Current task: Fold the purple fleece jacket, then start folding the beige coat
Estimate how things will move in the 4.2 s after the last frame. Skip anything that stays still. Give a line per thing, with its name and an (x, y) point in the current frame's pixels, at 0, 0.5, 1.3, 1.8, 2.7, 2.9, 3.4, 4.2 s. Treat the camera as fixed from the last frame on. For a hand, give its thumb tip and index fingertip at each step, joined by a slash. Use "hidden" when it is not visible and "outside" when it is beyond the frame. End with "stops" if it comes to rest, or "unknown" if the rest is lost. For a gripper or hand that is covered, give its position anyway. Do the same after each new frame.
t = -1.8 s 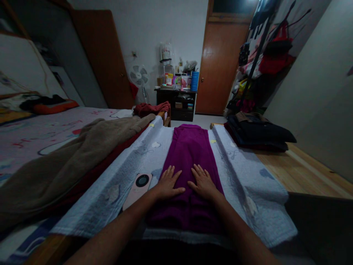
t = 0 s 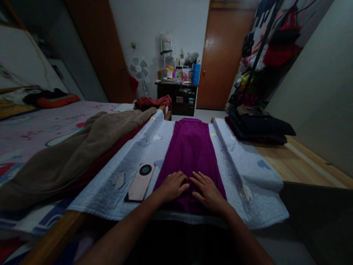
purple fleece jacket: (190, 160) (190, 160) (190, 160) (191, 158) (191, 158) (191, 157) (192, 156) (189, 152)
left hand: (188, 185)/(188, 182) (188, 196)/(189, 184) (182, 216)/(191, 186) (182, 202)/(189, 188) (174, 199)/(183, 189) (175, 197)/(182, 189) (175, 197)/(182, 185) (160, 164)/(166, 151)
right hand: (193, 194)/(189, 178) (192, 211)/(191, 179) (197, 213)/(190, 180) (197, 212)/(190, 181) (196, 193)/(189, 183) (190, 191)/(185, 182) (191, 188)/(185, 185) (199, 179)/(190, 174)

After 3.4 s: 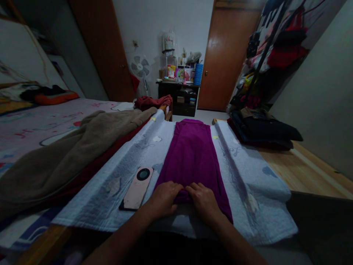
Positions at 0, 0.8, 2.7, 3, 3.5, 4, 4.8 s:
purple fleece jacket: (193, 160) (190, 154) (195, 131) stops
left hand: (174, 206)/(182, 194) (159, 171)/(166, 156) (179, 134)/(181, 131) (180, 132)/(178, 130) (179, 133)/(175, 130) (179, 134)/(175, 130) (182, 127)/(179, 128)
right hand: (192, 197)/(185, 193) (201, 187)/(191, 182) unknown

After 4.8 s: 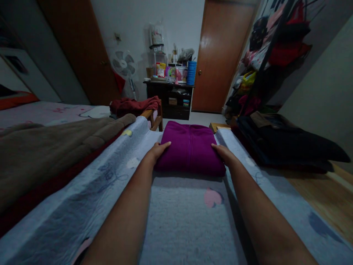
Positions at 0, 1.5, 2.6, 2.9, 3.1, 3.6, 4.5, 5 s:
purple fleece jacket: (190, 149) (200, 262) outside stops
left hand: (171, 143)/(168, 144) (152, 240)/(156, 208) (162, 209)/(159, 180) (191, 217)/(188, 193) (189, 218)/(187, 193) (186, 188)/(184, 171) stops
right hand: (210, 145)/(209, 148) (248, 234)/(234, 212) (223, 219)/(224, 193) (197, 211)/(195, 190) (195, 214)/(193, 192) (195, 213)/(192, 192) (192, 184)/(193, 171) (192, 188)/(193, 173)

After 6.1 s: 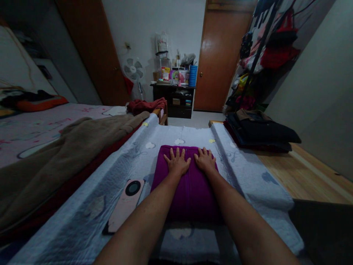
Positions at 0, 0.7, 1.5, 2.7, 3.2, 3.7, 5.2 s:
right hand: (195, 155)/(199, 148) (190, 171)/(192, 161) (182, 187)/(189, 173) unknown

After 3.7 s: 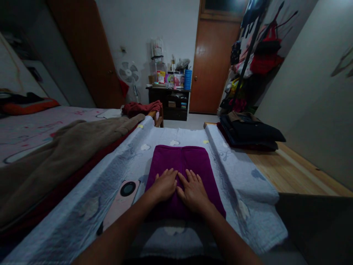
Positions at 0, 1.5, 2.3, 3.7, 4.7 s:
left hand: (175, 180)/(178, 172) (178, 173)/(179, 164) (180, 175)/(178, 164) (186, 177)/(184, 167) (185, 177)/(184, 167)
right hand: (177, 188)/(178, 173) (181, 183)/(181, 172) (182, 163)/(180, 155) (187, 178)/(188, 169) (192, 174)/(193, 165)

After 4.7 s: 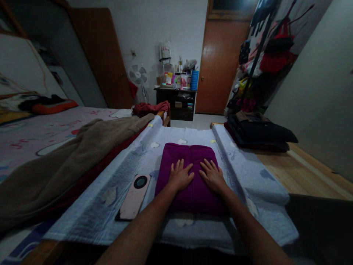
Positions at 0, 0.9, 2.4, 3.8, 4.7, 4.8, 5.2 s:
left hand: (193, 173)/(192, 164) (194, 173)/(192, 164) (190, 181)/(189, 170) (187, 166)/(185, 159) unknown
right hand: (200, 171)/(200, 163) (200, 156)/(205, 150) (196, 182)/(196, 171) (196, 181)/(194, 170) (193, 160)/(195, 152) (193, 159)/(195, 151) (193, 157)/(197, 149)

